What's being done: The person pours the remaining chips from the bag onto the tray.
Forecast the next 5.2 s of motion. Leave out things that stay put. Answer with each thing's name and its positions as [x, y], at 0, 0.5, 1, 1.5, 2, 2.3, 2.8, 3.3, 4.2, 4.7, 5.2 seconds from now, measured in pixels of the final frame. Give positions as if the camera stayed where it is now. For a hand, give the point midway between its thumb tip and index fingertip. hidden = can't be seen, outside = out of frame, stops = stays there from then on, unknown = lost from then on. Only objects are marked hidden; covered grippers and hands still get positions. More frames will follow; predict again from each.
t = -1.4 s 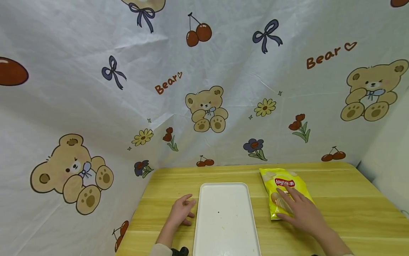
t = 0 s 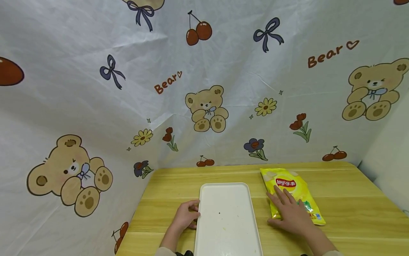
right hand: [270, 209] [270, 210] [272, 209] [277, 209] [280, 208] [281, 208] [283, 206] [284, 206] [287, 206] [283, 208] [280, 210]

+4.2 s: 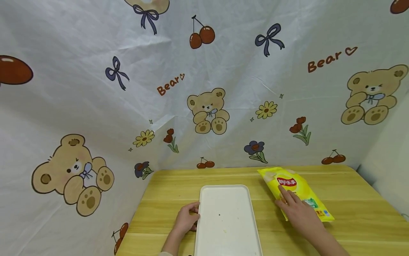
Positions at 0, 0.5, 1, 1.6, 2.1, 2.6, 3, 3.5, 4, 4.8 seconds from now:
yellow Lay's chip bag: [295, 194] [291, 194] [286, 195] [280, 197] [274, 199] [268, 201] [265, 203] [256, 208] [252, 210] [242, 214]
right hand: [287, 208] [284, 210] [280, 212] [275, 217] [270, 221] [264, 227] [257, 238] [248, 249] [245, 252] [239, 255]

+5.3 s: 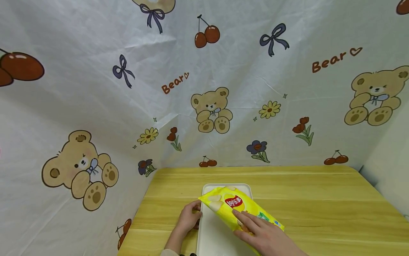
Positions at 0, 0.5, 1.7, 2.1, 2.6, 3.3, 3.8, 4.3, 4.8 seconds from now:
yellow Lay's chip bag: [242, 214] [231, 217] [236, 213] [237, 210] [237, 211] [241, 212] [243, 208] stops
right hand: [239, 251] [236, 246] [241, 214] [242, 205] [241, 205] [251, 199] [254, 195] [255, 193] [255, 191]

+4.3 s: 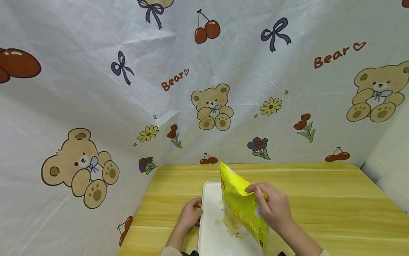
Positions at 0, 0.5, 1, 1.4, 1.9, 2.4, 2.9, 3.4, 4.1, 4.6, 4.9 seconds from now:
yellow Lay's chip bag: [245, 206] [245, 207] [247, 208] [248, 207] [248, 206] [252, 203] [258, 197] [267, 196] [280, 191] [282, 189] [283, 192]
right hand: [256, 191] [256, 189] [256, 190] [256, 190] [258, 190] [262, 189] [268, 188] [273, 190] [284, 193] [286, 200] [286, 205]

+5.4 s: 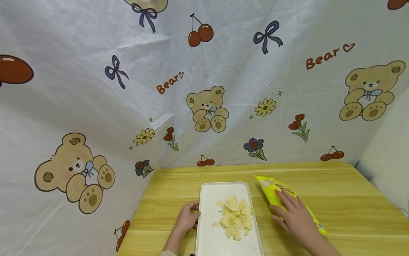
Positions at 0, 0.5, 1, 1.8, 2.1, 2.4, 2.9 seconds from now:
yellow Lay's chip bag: [288, 202] [289, 204] [291, 206] [294, 207] stops
right hand: [273, 214] [271, 219] [272, 222] [274, 224] stops

